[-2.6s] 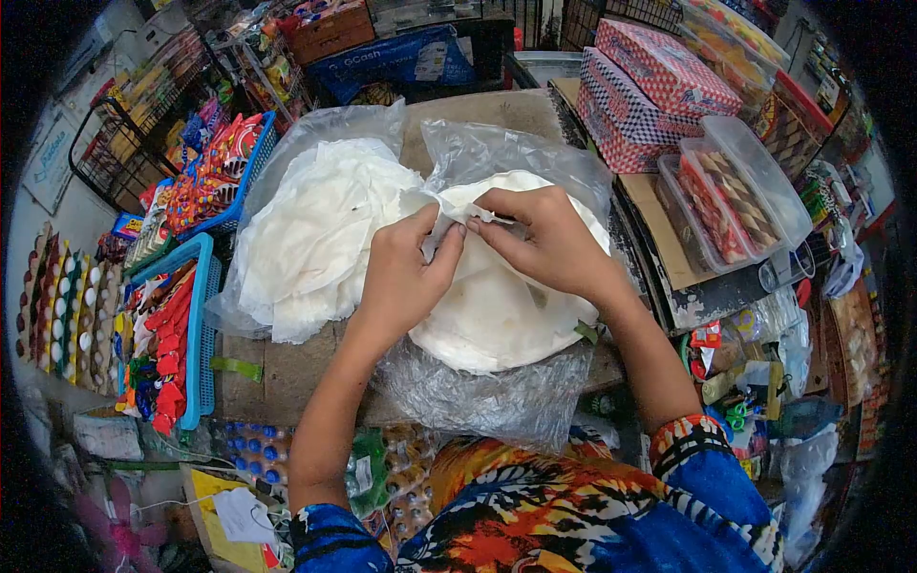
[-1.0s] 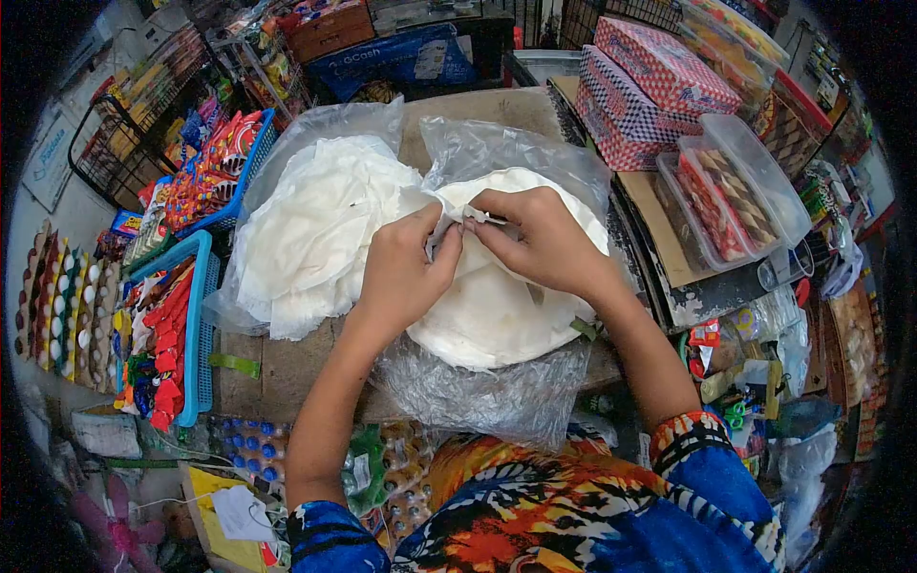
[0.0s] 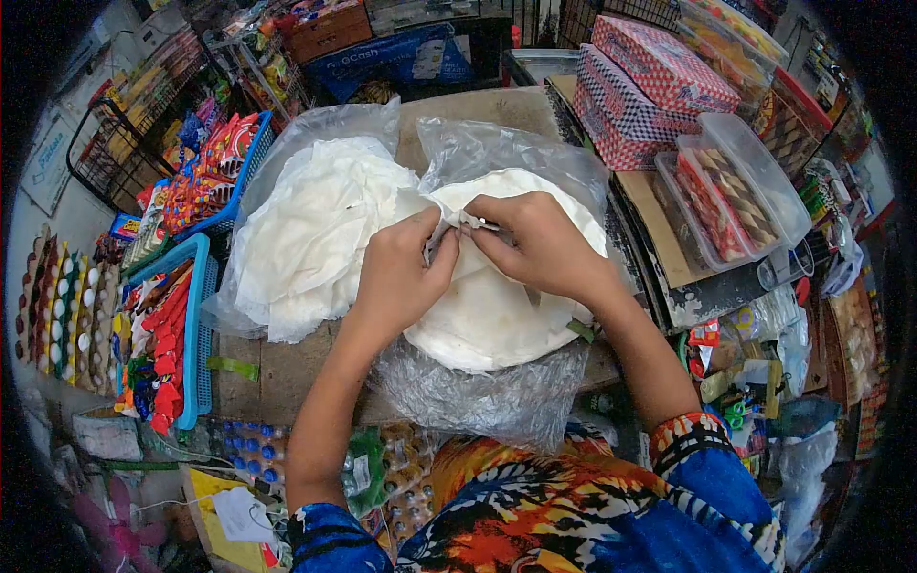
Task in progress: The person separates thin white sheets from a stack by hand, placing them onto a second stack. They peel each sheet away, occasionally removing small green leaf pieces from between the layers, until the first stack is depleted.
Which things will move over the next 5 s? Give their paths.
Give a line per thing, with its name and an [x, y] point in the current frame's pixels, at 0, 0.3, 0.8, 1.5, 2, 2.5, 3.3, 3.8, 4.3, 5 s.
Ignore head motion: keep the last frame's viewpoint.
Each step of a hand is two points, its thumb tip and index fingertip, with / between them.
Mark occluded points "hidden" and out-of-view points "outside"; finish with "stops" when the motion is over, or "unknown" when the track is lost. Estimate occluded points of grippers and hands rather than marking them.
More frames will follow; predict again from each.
thin white wrapper sheet: [477, 271] [477, 272] [476, 274] [477, 264] [470, 263] [476, 269] [470, 252] [453, 187] [305, 247] hidden
thin white wrapper sheet: [483, 271] [483, 272] [483, 273] [489, 254] [483, 257] [489, 262] [483, 246] [485, 173] [622, 168] [287, 229]
left hand: [450, 235]/[439, 233] [452, 237]/[435, 240] [451, 239]/[435, 241] [430, 221]/[421, 217] [429, 216]/[435, 200] [449, 218]/[439, 233] [452, 205]/[448, 199] [342, 164]/[348, 166] [224, 212]/[223, 212] [178, 252]/[176, 248]
right hand: [478, 237]/[472, 216] [479, 237]/[471, 216] [476, 241]/[471, 223] [495, 191]/[498, 181] [484, 200]/[478, 187] [470, 202]/[472, 190] [471, 191]/[469, 196] [586, 116]/[569, 115] [649, 72]/[625, 68] [317, 132]/[328, 119]

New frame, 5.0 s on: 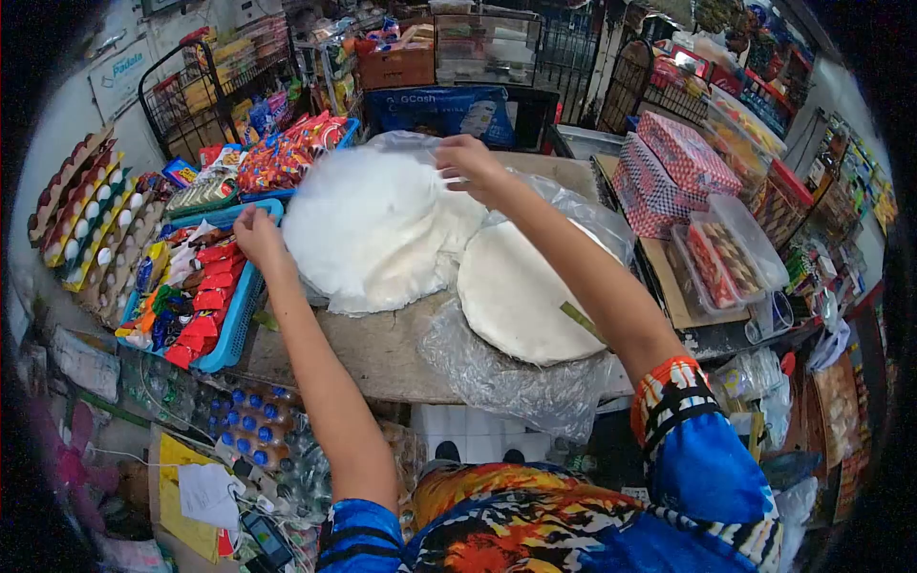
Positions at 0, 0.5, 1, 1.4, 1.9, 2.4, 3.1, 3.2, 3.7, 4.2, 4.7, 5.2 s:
green leaf strip: [579, 318] [579, 318] [586, 323] [675, 246] [641, 304] [641, 304] [641, 304] [641, 304] hidden hidden hidden hidden
green leaf strip: hidden hidden hidden hidden hidden hidden hidden hidden [546, 274] [544, 270] [610, 218] [610, 218]
bunch of round white wrapper sheets: [533, 289] [533, 289] [533, 289] [533, 289] [533, 289] [533, 289] [534, 292] [533, 293] [473, 269] [487, 276] [474, 282] [386, 257]
left hand: [256, 205]/[252, 202] [458, 215]/[469, 207] [566, 352]/[582, 296] [570, 352]/[586, 288] [598, 322]/[594, 314] [614, 316]/[600, 311] [620, 328]/[599, 312] [618, 327]/[598, 311] [523, 230]/[506, 238] [540, 240]/[564, 215] [554, 248]/[544, 228] [392, 213]/[375, 178]
right hand: [432, 147]/[436, 141] [579, 264]/[575, 257] [624, 335]/[619, 320] [679, 242]/[681, 228] [626, 338]/[630, 326] [628, 340]/[640, 335] [633, 338]/[627, 322] [633, 339]/[626, 321] [637, 336]/[629, 323] [545, 282]/[559, 267] [576, 257]/[576, 249] [549, 263]/[559, 257]

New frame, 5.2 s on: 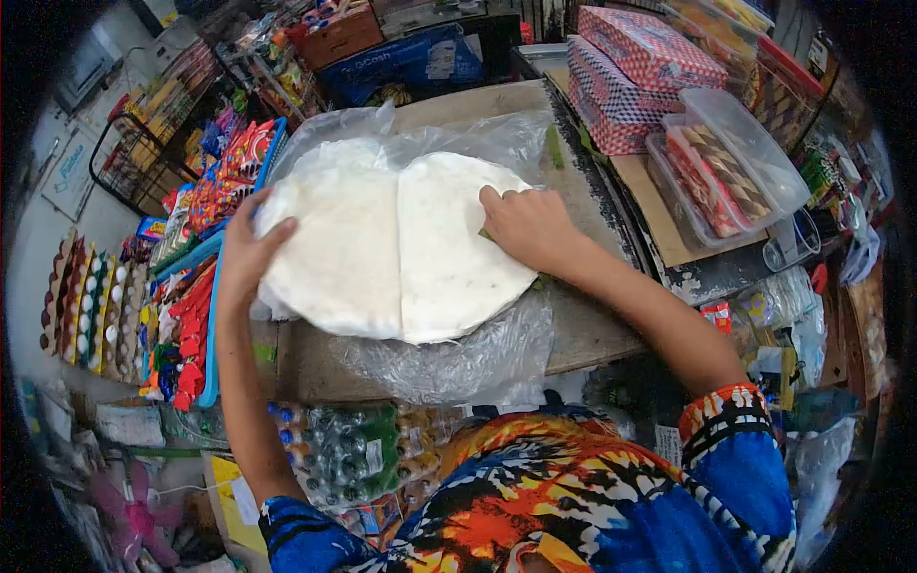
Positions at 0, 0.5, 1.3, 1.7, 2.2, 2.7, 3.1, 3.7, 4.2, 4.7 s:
bunch of round white wrapper sheets: [332, 251] [140, 305] [472, 254] [470, 255] [470, 256] [470, 255] [509, 214] [478, 240] [504, 229] [497, 189]
left hand: [295, 223]/[277, 191] [107, 242]/[94, 217] [516, 207]/[517, 230] [508, 221]/[517, 235] [523, 238]/[522, 242] [513, 257]/[511, 251] [463, 230]/[472, 231] [463, 186]/[472, 181] [484, 217]/[470, 184] [467, 207]/[446, 162]
right hand: [489, 218]/[499, 208] [520, 221]/[529, 206] [547, 240]/[530, 224] [534, 235]/[529, 228] [531, 238]/[533, 232] [522, 241]/[538, 257] [588, 218]/[593, 235] [509, 250]/[506, 246] [521, 181]/[538, 163] [561, 104]/[559, 103]

